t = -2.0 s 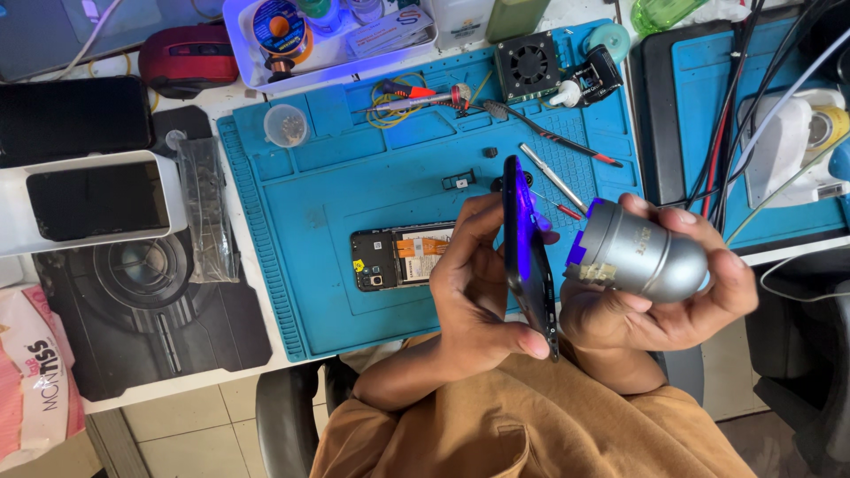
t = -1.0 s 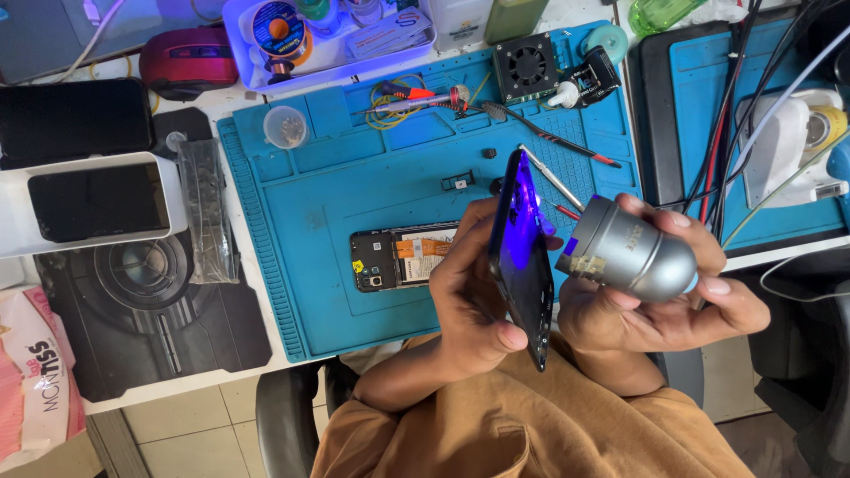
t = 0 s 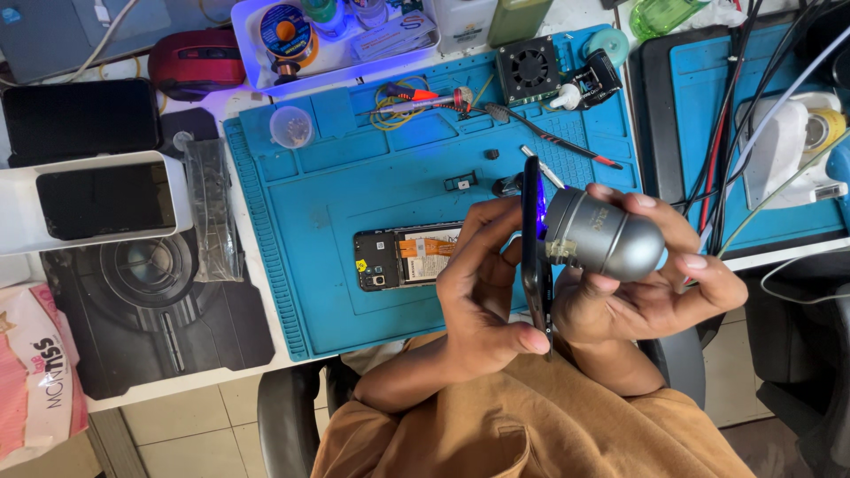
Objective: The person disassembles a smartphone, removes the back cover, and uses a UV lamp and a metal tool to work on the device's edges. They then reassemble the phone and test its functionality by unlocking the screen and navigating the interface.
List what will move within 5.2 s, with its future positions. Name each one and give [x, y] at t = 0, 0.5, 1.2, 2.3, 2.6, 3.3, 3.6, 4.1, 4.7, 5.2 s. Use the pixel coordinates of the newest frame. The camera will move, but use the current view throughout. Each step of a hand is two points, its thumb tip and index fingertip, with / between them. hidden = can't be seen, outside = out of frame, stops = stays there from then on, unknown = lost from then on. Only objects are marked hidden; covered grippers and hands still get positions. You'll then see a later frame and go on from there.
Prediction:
black phone back cover: [535, 256] [516, 253] [499, 264] [496, 261] [474, 246] [399, 264] [404, 278] [396, 266] [405, 253] [402, 254]
silver capsule-shaped UV lamp: [603, 236] [587, 225] [583, 232] [590, 224] [704, 84] [690, 91] stops
silver craft knife: [550, 174] [550, 174] [550, 174] [550, 174] [550, 174] [550, 174] [541, 192] [557, 206] [471, 206] [469, 226]
left hand: [536, 351]/[524, 203] [517, 332]/[504, 205] [509, 335]/[497, 224] [501, 326]/[488, 215] [455, 280]/[482, 201] [345, 298]/[432, 215] [369, 338]/[429, 224] [382, 319]/[407, 218] [399, 329]/[403, 224] [395, 325]/[401, 220]
right hand: [596, 273]/[684, 257] [588, 265]/[673, 235] [586, 270]/[667, 238] [595, 268]/[670, 225] [693, 115]/[777, 58] [577, 169]/[594, 163] [560, 193]/[570, 187] [586, 192]/[585, 177] [456, 215]/[484, 204] [447, 224]/[479, 213]

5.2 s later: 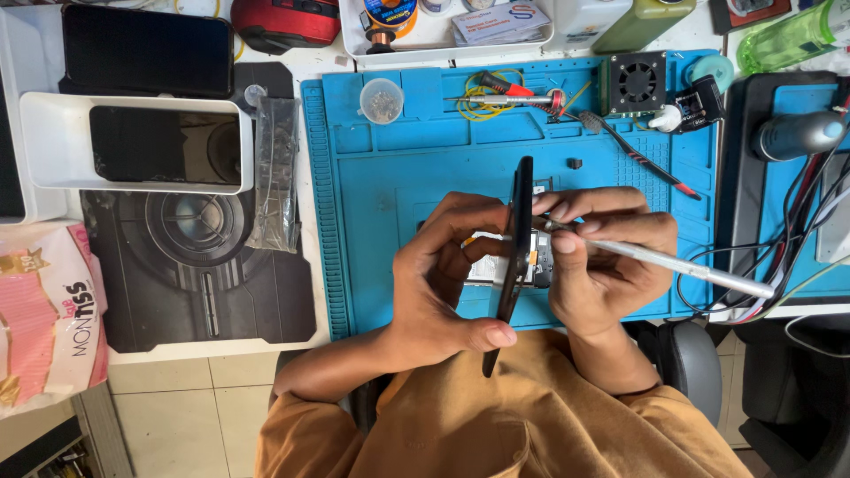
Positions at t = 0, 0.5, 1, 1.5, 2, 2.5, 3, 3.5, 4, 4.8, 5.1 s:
silver craft knife: [656, 259] [654, 261] [655, 262] [652, 265] [650, 272] [650, 275] [650, 275] [652, 274] [640, 286] [645, 288] [635, 289]
right hand: [564, 234]/[596, 228] [559, 233]/[595, 228] [558, 235]/[594, 230] [553, 232]/[590, 231] [552, 235]/[588, 236] [551, 236]/[588, 238] [552, 236]/[590, 235] [557, 243]/[596, 238] [547, 244]/[586, 242] stops

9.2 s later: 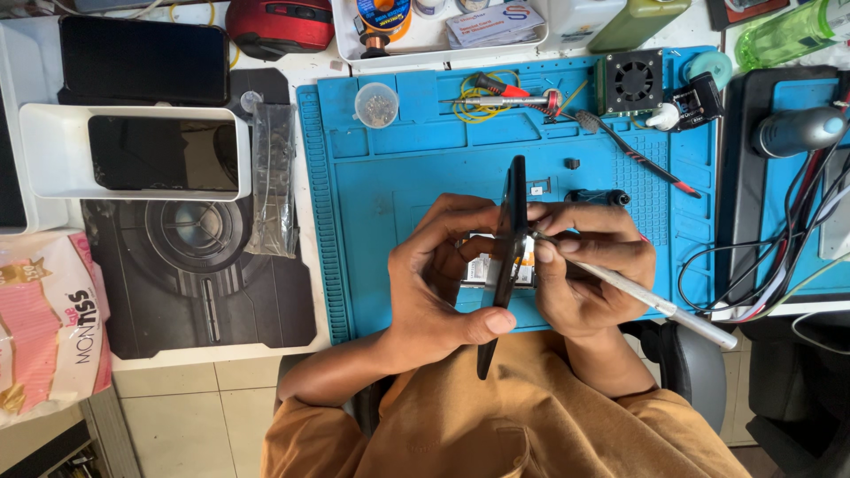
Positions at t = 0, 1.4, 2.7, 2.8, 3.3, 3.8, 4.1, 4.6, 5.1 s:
silver craft knife: [632, 288] [617, 305] [620, 302] [617, 303] [621, 301] [623, 298] stops

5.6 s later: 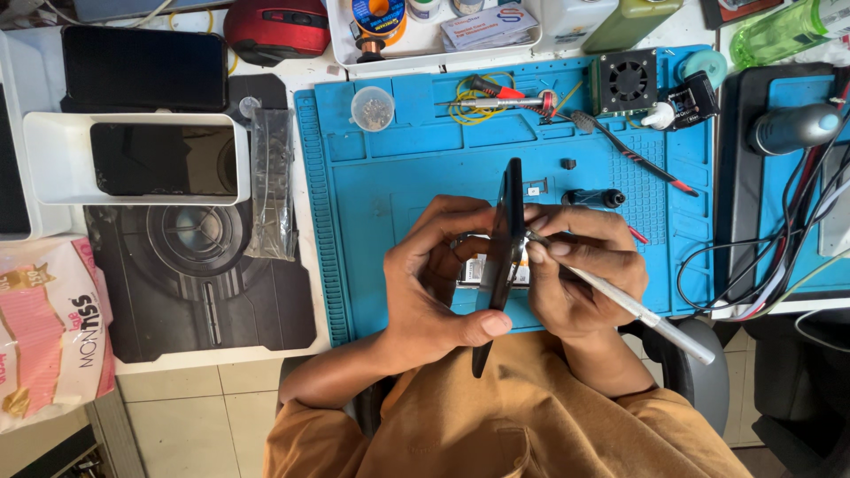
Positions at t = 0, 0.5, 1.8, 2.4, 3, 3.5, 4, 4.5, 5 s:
black phone back cover: [501, 262] [499, 261] [498, 261] [500, 274] [520, 294] [528, 278] [516, 269] [509, 264] [488, 267]
silver craft knife: [619, 297] [621, 292] [633, 287] [631, 273] [601, 278] [591, 276] [588, 268] [611, 252] [650, 258]
left hand: [505, 320]/[496, 213] [505, 320]/[500, 214] [504, 319]/[495, 217] [490, 359]/[500, 230] [494, 389]/[514, 243] [508, 363]/[511, 236] [496, 332]/[510, 222] [483, 329]/[505, 206] [438, 303]/[517, 235]
right hand: [529, 240]/[567, 243] [531, 239]/[569, 242] [537, 245]/[573, 243] [609, 246]/[617, 234] [540, 248]/[572, 233] [526, 262]/[562, 222] [533, 240]/[554, 215] [583, 213]/[581, 185] [587, 246]/[591, 227]

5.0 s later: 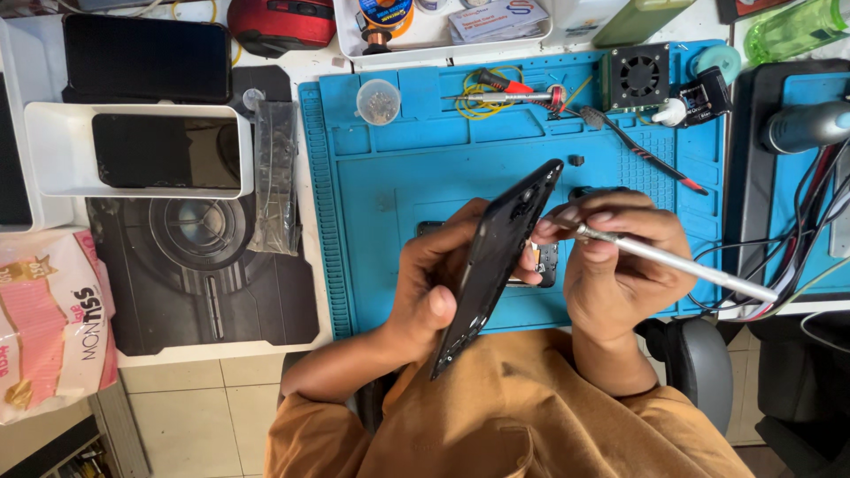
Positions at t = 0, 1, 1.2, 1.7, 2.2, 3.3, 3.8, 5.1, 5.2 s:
black phone back cover: [493, 263] [518, 263] stops
silver craft knife: [659, 256] [673, 271] [677, 270] [669, 272] [665, 276] [665, 275] [662, 287] [658, 306] [657, 307]
left hand: [441, 299]/[523, 231] [480, 326]/[517, 214] [482, 328]/[521, 215] [482, 325]/[520, 214] [479, 320]/[519, 214] [478, 318]/[517, 214] [484, 323]/[518, 216] [493, 325]/[522, 215] [494, 324]/[520, 214]
right hand: [595, 244]/[599, 225] [560, 234]/[591, 235] [565, 233]/[594, 234] [561, 229]/[591, 236] [558, 229]/[588, 237] [557, 226]/[584, 237] [558, 233]/[590, 241] stops

